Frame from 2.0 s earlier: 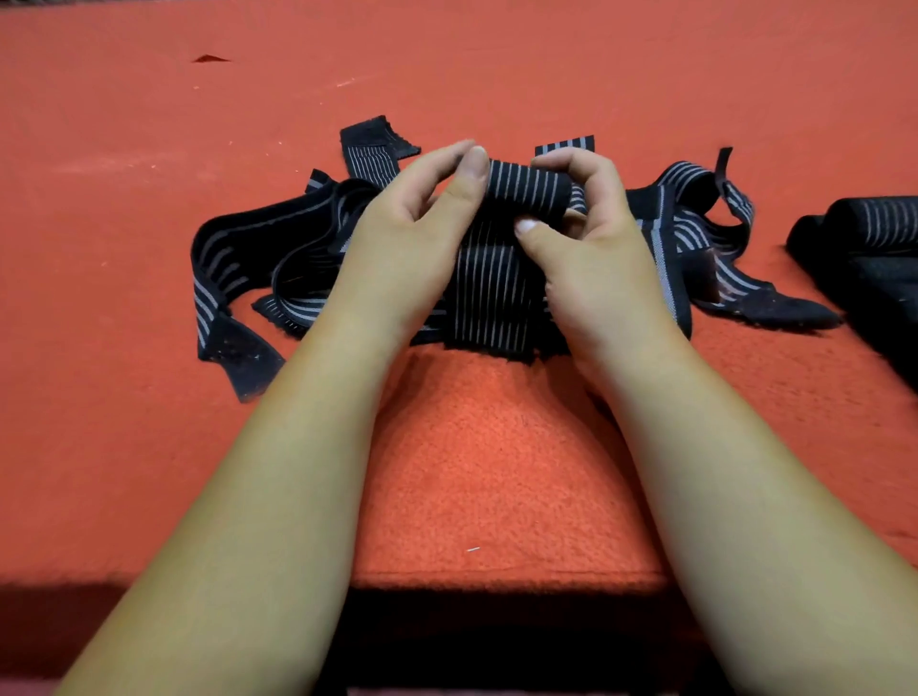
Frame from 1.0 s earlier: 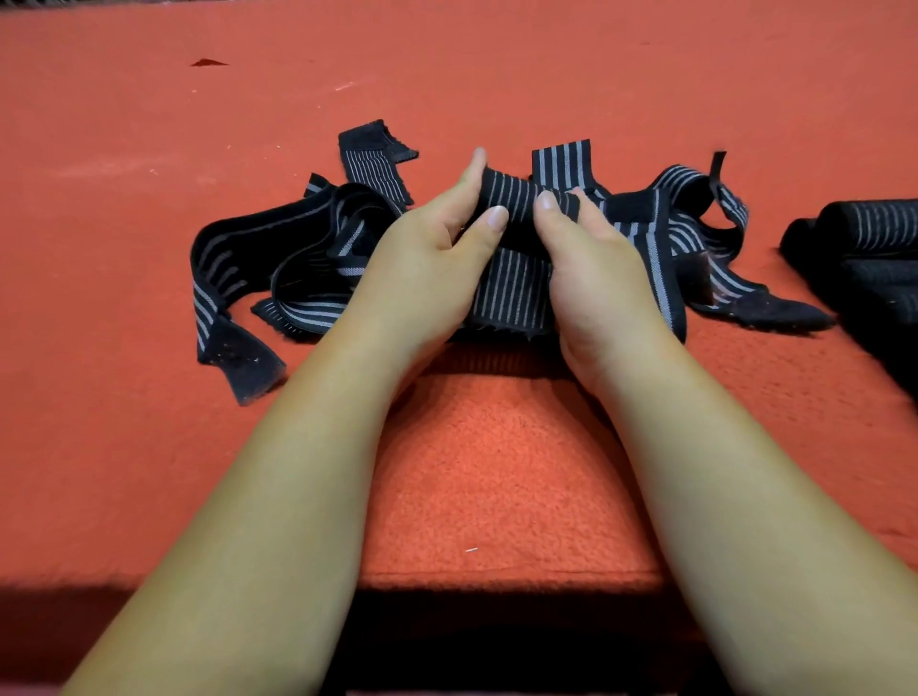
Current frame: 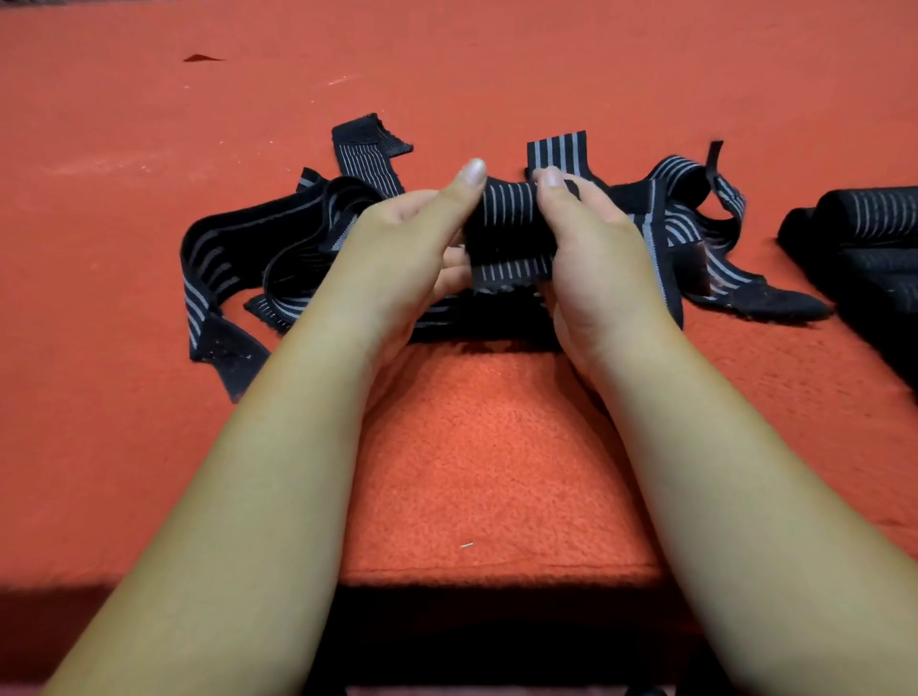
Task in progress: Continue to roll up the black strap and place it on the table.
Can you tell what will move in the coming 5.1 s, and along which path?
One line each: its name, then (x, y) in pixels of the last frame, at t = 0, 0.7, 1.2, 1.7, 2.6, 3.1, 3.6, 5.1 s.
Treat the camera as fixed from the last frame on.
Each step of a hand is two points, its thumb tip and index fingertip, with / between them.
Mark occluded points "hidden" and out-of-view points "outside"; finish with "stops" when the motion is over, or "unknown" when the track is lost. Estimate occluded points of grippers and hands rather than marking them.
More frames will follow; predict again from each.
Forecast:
black strap with thin stripes: (511, 220) (526, 208) (748, 178) (864, 224) (848, 248) (885, 257) stops
doubled black strap with thin stripes: (367, 164) (367, 164) (367, 164) (367, 164) (367, 164) (367, 164) (364, 149) (482, 108)
left hand: (483, 182)/(500, 213) (508, 227)/(497, 191) (790, 203)/(760, 165) outside/(889, 224) (894, 202)/(865, 237) (656, 167)/(688, 156) (390, 150)/(401, 168) outside
right hand: (540, 175)/(516, 186) (583, 154)/(548, 175) (888, 150)/(858, 143) outside outside (779, 140)/(746, 125) (501, 187)/(474, 187) outside

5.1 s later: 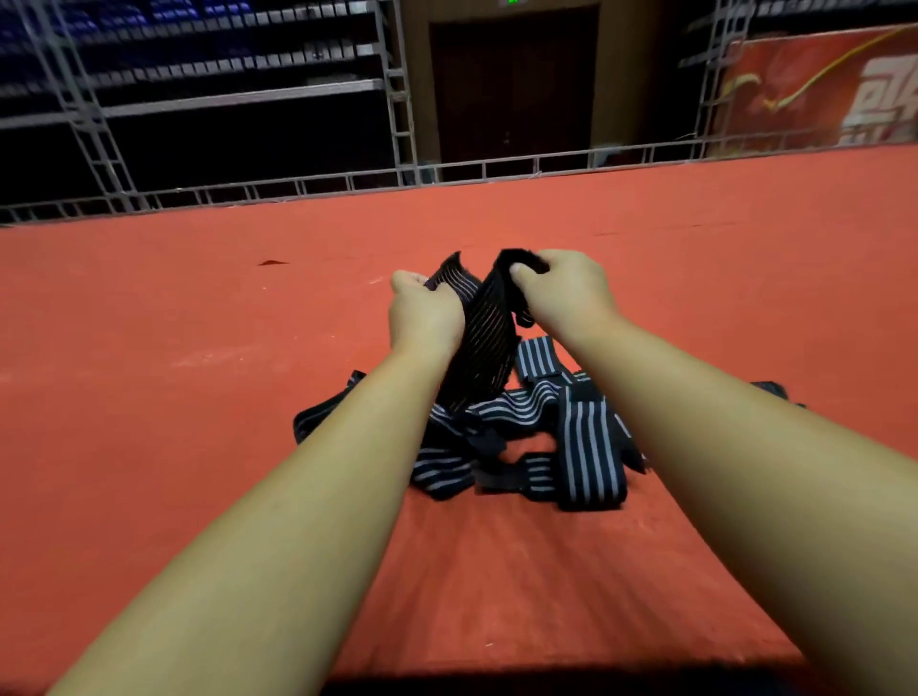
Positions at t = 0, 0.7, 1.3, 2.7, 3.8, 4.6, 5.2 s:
doubled black strap with thin stripes: (483, 333) (548, 342) (496, 357) (524, 413) (515, 406) (501, 435) (516, 465)
left hand: (436, 287)/(432, 286) (513, 289)/(528, 252) (494, 265)/(511, 234) (448, 329)/(470, 335) (470, 277)/(481, 301) (485, 320)/(506, 328) (492, 379)/(516, 386)
right hand: (518, 266)/(519, 286) (592, 227)/(551, 201) (559, 217)/(552, 224) (509, 307)/(502, 329) (549, 281)/(552, 339) (512, 339)/(530, 336) (526, 388)/(525, 389)

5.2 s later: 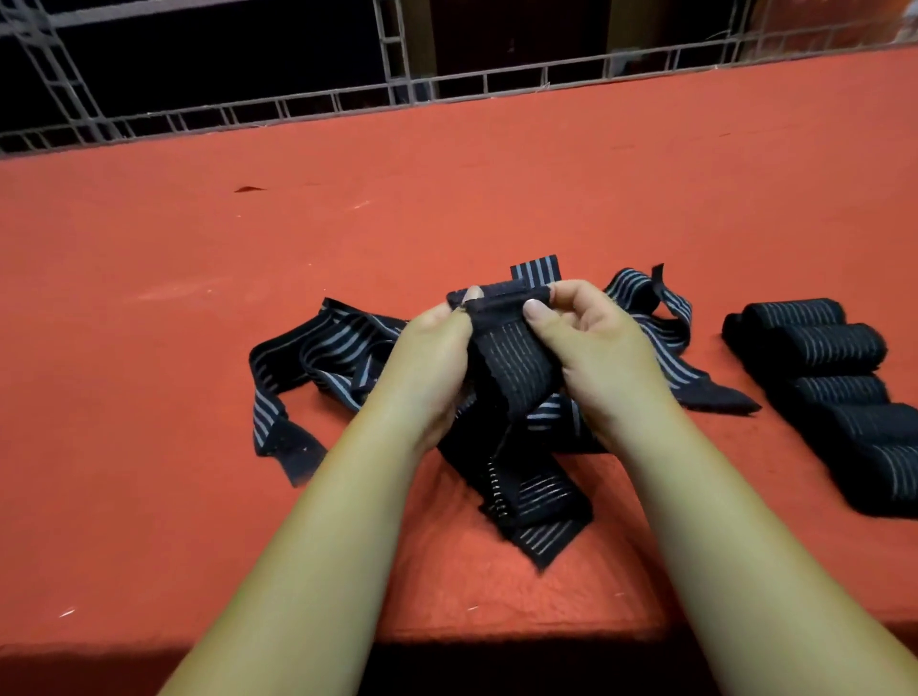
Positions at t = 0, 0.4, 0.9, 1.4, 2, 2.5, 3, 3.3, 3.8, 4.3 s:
doubled black strap with thin stripes: (512, 402) (504, 401) (507, 399) (504, 387) (508, 332) (528, 472) (494, 439) (497, 435) (495, 435) (492, 427)
left hand: (479, 296)/(510, 306) (450, 304)/(491, 316) (460, 294)/(495, 325) (481, 289)/(496, 302) (421, 111)/(454, 177) (427, 190)/(436, 253) (451, 314)/(462, 312) (463, 332)/(473, 323) (455, 320)/(473, 336) (450, 338)/(461, 338)
right hand: (522, 307)/(521, 308) (507, 308)/(508, 312) (511, 309)/(512, 310) (531, 282)/(541, 310) (507, 294)/(498, 304) (500, 381)/(481, 392) (496, 322)/(491, 322) (502, 311)/(489, 310) (508, 322)/(491, 327) (502, 330)/(495, 325)

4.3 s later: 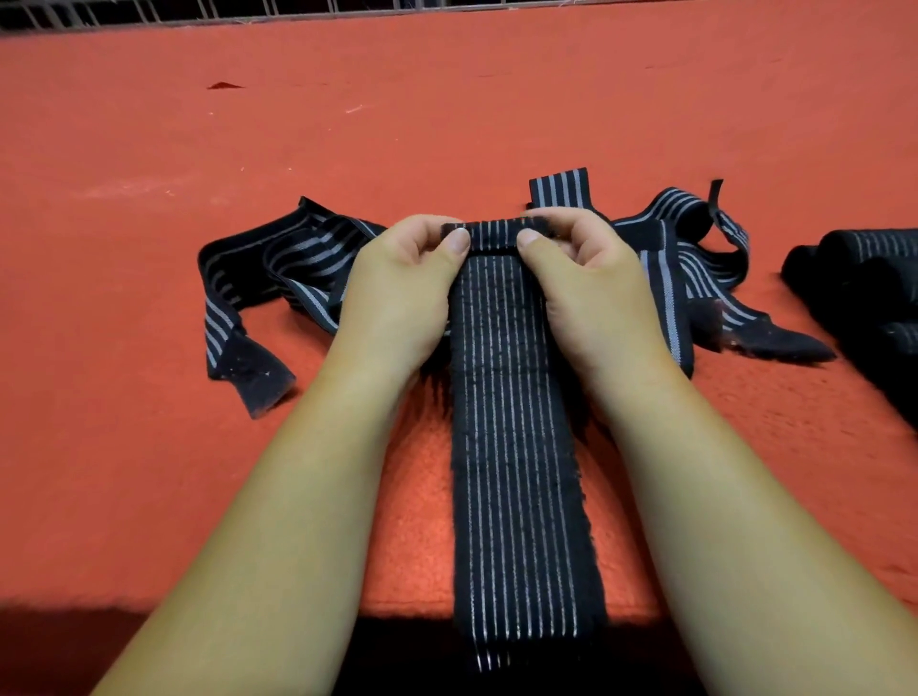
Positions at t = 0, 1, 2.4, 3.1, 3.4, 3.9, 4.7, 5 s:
doubled black strap with thin stripes: (505, 359) (511, 353) (510, 320) (506, 310) (514, 303) (524, 293) (511, 277) (512, 276)
left hand: (459, 241)/(474, 243) (471, 263)/(488, 227) (503, 282)/(474, 182) (474, 238)/(482, 221) (498, 254)/(498, 216) (505, 238)/(510, 228) (486, 264)/(493, 212) (492, 210)/(507, 252)
right hand: (529, 233)/(520, 226) (545, 207)/(520, 241) (529, 236)/(508, 229) (524, 222)/(513, 212) (541, 216)/(522, 230) (563, 240)/(560, 198) (532, 224)/(528, 230) (524, 245)/(523, 223)

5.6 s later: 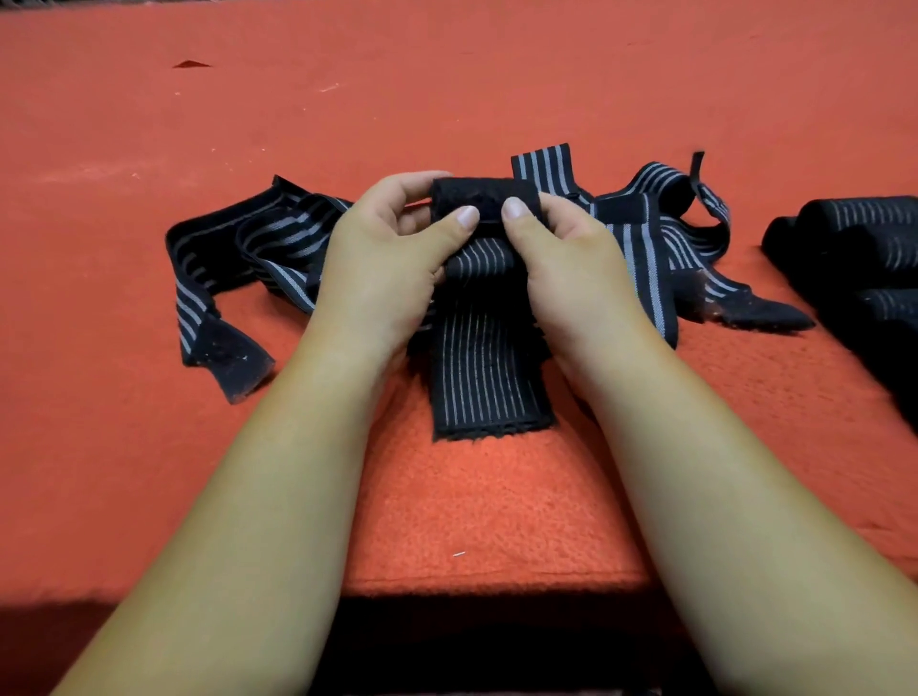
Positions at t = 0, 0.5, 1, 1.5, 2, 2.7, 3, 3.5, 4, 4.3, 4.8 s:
doubled black strap with thin stripes: (485, 230) (489, 220) (486, 224) (486, 221) (483, 210) (464, 204) (462, 194) (470, 196) (488, 213) (495, 215) (497, 219)
left hand: (466, 223)/(452, 190) (471, 232)/(463, 188) (465, 190)/(467, 189) (461, 215)/(491, 214) (468, 234)/(463, 169) (442, 226)/(435, 163) (437, 219)/(429, 156) (447, 222)/(444, 161) (462, 243)/(471, 177) (443, 188)/(475, 213) (473, 238)/(474, 191)
right hand: (510, 207)/(492, 206) (508, 243)/(513, 197) (515, 251)/(508, 188) (516, 212)/(509, 188) (507, 199)/(492, 190) (483, 263)/(474, 206) (492, 256)/(483, 198) (496, 248)/(480, 207) (524, 180)/(491, 210) (523, 206)/(517, 183) (535, 178)/(501, 197)

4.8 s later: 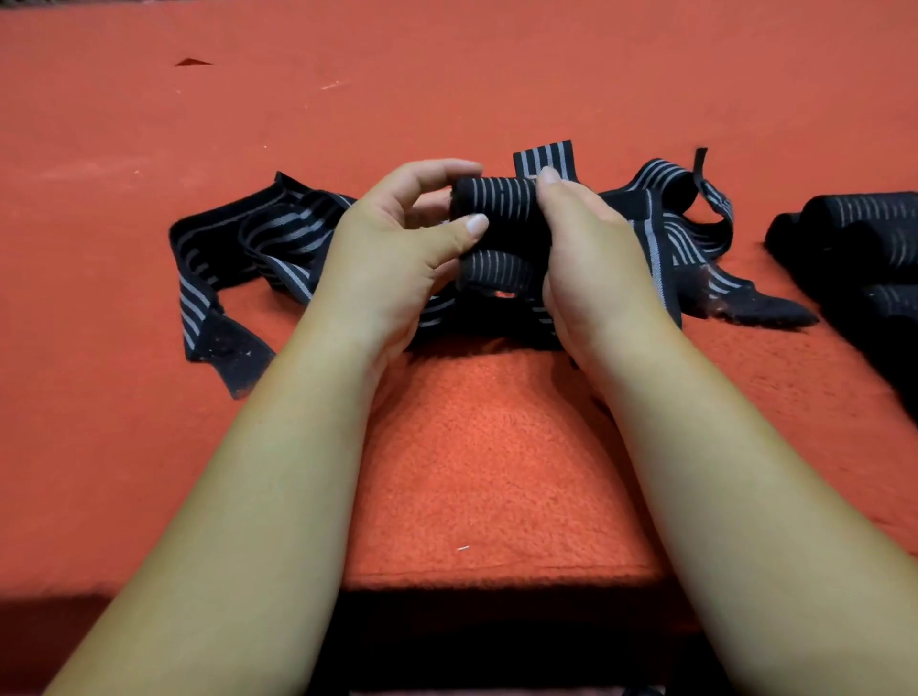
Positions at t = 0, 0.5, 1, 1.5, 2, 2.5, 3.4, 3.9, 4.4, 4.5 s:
doubled black strap with thin stripes: (499, 215) (560, 224) (796, 255) outside (912, 279) outside stops
black strap with wide grey stripes: (288, 245) (288, 245) (288, 245) (288, 245) (288, 245) (288, 245) (415, 254) (440, 255) (463, 246) (467, 243)
left hand: (476, 234)/(477, 187) (532, 213)/(537, 213) (812, 287)/(784, 244) outside/(883, 257) outside/(898, 277) (806, 275)/(826, 261) (458, 294)/(412, 231) (454, 292)/(460, 236) (450, 260)/(443, 249) (473, 248)/(452, 261)
right hand: (538, 173)/(504, 193) (598, 192)/(580, 163) (881, 259)/(856, 262) outside outside outside/(896, 209) (498, 276)/(476, 249) (492, 279)/(477, 224) (483, 227)/(475, 239) (498, 205)/(480, 222)

